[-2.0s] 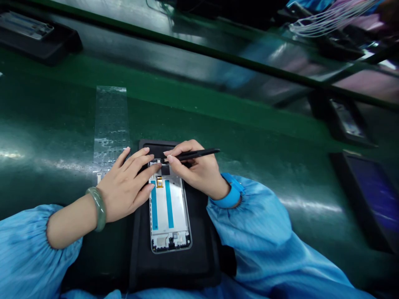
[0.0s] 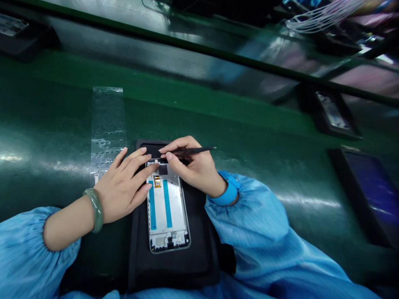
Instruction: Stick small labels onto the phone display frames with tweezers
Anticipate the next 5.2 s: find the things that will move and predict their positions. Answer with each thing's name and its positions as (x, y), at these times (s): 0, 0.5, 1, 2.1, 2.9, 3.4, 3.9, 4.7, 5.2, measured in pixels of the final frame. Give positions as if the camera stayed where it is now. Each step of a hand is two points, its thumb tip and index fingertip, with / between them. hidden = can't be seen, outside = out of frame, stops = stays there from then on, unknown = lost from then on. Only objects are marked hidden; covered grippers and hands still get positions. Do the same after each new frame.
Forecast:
black tweezers: (188, 151) (182, 164) (185, 152) (212, 139) (262, 115) (240, 92) (132, 160) (133, 152) (133, 151)
black tray with phone frame: (172, 211) (172, 211) (172, 211) (172, 211) (206, 107) (192, 71) (159, 62) stops
clear sheet of white labels: (108, 136) (108, 136) (108, 136) (108, 136) (108, 136) (114, 148) (112, 139) (107, 133) (103, 134)
small white label: hidden hidden hidden hidden (97, 177) (97, 177) hidden hidden (107, 171)
left hand: (147, 183)/(158, 165) (147, 183)/(158, 166) (148, 182)/(158, 165) (146, 182)/(157, 166) (107, 169)/(111, 148) (111, 192)/(118, 156) (116, 177)/(123, 154) (109, 166)/(126, 149) (115, 167)/(114, 135)
right hand: (167, 156)/(167, 150) (165, 161)/(160, 160) (165, 155)/(165, 153) (196, 135)/(187, 136) (243, 115)/(247, 121) (228, 85)/(219, 89) (116, 168)/(120, 162) (115, 157)/(120, 154) (121, 148)/(125, 150)

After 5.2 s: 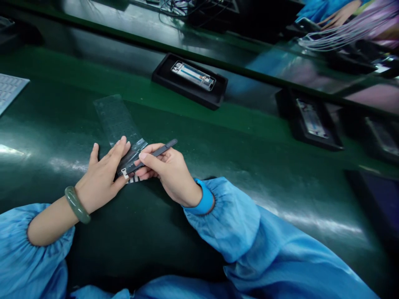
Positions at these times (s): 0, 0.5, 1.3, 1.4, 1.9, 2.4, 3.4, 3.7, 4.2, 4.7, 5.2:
black tweezers: (150, 156) (211, 132) (162, 187) (166, 186) (175, 181) (172, 180) (170, 176) (170, 176) (169, 181) (163, 193) (155, 199)
clear sheet of white labels: (122, 139) (126, 152) (134, 145) (139, 148) (150, 156) (152, 162) stops
small white label: (125, 174) (173, 139) hidden hidden hidden hidden hidden hidden hidden hidden hidden
left hand: (128, 170)/(130, 139) (140, 189)/(137, 150) (142, 184)/(151, 174) (139, 180)/(147, 170) (139, 181)/(142, 167) (140, 183)/(147, 175) (145, 183)/(150, 179) (144, 183)/(152, 181) (141, 180)/(152, 186) (145, 187)/(141, 194) (148, 195)/(142, 197)
right hand: (140, 153)/(141, 154) (210, 119)/(189, 127) (156, 197)/(148, 174) (156, 190)/(148, 169) (156, 185)/(151, 166) (156, 182)/(150, 174) (153, 179)/(154, 180) (153, 181)/(152, 181) (154, 187)/(153, 184) (151, 196)/(148, 194) (148, 199)/(145, 197)

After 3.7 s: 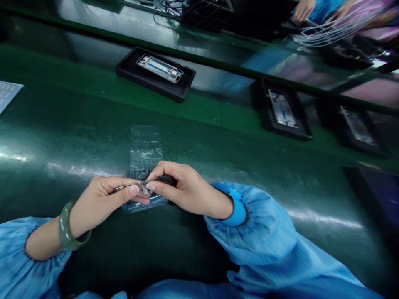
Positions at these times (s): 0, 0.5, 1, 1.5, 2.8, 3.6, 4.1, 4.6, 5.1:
black tweezers: (165, 179) (164, 184) (158, 197) (150, 203) (271, 125) (196, 203) (238, 183) (198, 170) (186, 183)
black tray with phone frame: (281, 110) (281, 110) (281, 110) (281, 110) (261, 101) (197, 157) (174, 221) stops
clear sheet of white labels: (146, 168) (145, 169) (146, 170) (146, 168) (109, 156) (103, 152) (100, 145) stops
small white label: hidden hidden hidden hidden hidden hidden (208, 218) (168, 181) (149, 189)
left hand: (139, 187)/(148, 185) (136, 184)/(148, 189) (140, 190)/(137, 198) (143, 199)/(138, 200) (117, 185)/(123, 165) (114, 177)/(116, 160) (130, 204)/(147, 189) (138, 201)/(147, 198) (146, 193)/(144, 198)
right hand: (148, 185)/(148, 184) (149, 191)/(148, 188) (146, 200)/(143, 198) (143, 204)/(141, 202) (264, 126)/(267, 119) (197, 201)/(188, 201) (246, 152)/(203, 172) (188, 169)/(194, 165) (173, 186)/(181, 181)

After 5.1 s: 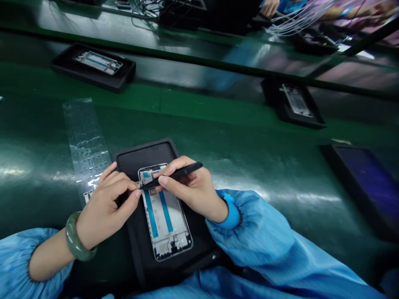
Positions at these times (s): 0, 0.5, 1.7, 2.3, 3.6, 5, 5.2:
black tweezers: (172, 176) (178, 151) (174, 156) (174, 157) (183, 146) (174, 161) (173, 161)
small white label: (138, 186) (150, 169) (148, 172) stops
left hand: (137, 190)/(136, 196) (144, 192)/(145, 179) (145, 193)/(145, 179) (145, 193)/(145, 179) (143, 188)/(150, 172) stops
right hand: (160, 180)/(167, 175) (162, 156)/(171, 153) (161, 161)/(168, 158) (160, 163)/(167, 159) (171, 145)/(174, 145) (158, 164)/(161, 161) (156, 164)/(159, 161)

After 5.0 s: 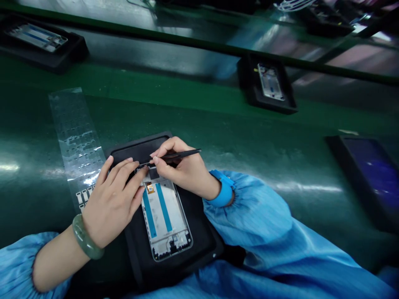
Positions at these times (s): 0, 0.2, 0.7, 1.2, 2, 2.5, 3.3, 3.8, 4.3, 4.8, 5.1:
black tweezers: (173, 156) (172, 157) (171, 156) (169, 158) (172, 160) (170, 163) (158, 160) (169, 155) (170, 155) (165, 158) (168, 154)
left hand: (141, 185)/(147, 168) (141, 186)/(148, 168) (141, 186)/(148, 169) (141, 185)/(147, 168) (146, 189)/(148, 169) (146, 188)/(148, 169) (146, 189)/(147, 171) (149, 194)/(148, 169) stops
right hand: (155, 160)/(159, 157) (154, 160)/(157, 157) (153, 159)/(156, 156) (152, 160)/(155, 157) (156, 162)/(157, 160) (154, 164)/(155, 163) (151, 159)/(149, 161) (153, 157)/(156, 156) (155, 155)/(158, 156) (153, 158)/(154, 159) (154, 155)/(156, 155)

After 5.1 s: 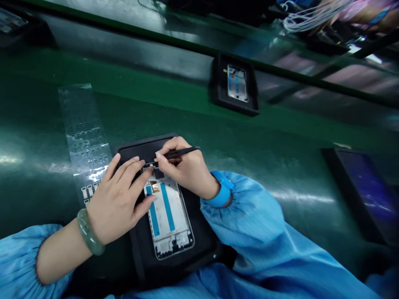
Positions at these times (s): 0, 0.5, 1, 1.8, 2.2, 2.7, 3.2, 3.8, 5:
black tweezers: (174, 154) (175, 148) (191, 143) (179, 156) (178, 159) (175, 165) (197, 132) (210, 97) (190, 132)
black tray with phone frame: (168, 210) (168, 210) (168, 210) (168, 210) (168, 210) (168, 210) (168, 210) (153, 134) (126, 45)
black tray with phone frame: (235, 84) (235, 84) (235, 84) (235, 84) (235, 84) (235, 84) (235, 84) (235, 84) (197, 104)
right hand: (160, 155)/(162, 155) (157, 152)/(161, 151) (173, 141)/(171, 143) (159, 159)/(164, 157) (159, 159)/(163, 160) (158, 163)/(158, 163) (184, 134)/(177, 129) (194, 103)/(194, 105) (185, 140)/(183, 133)

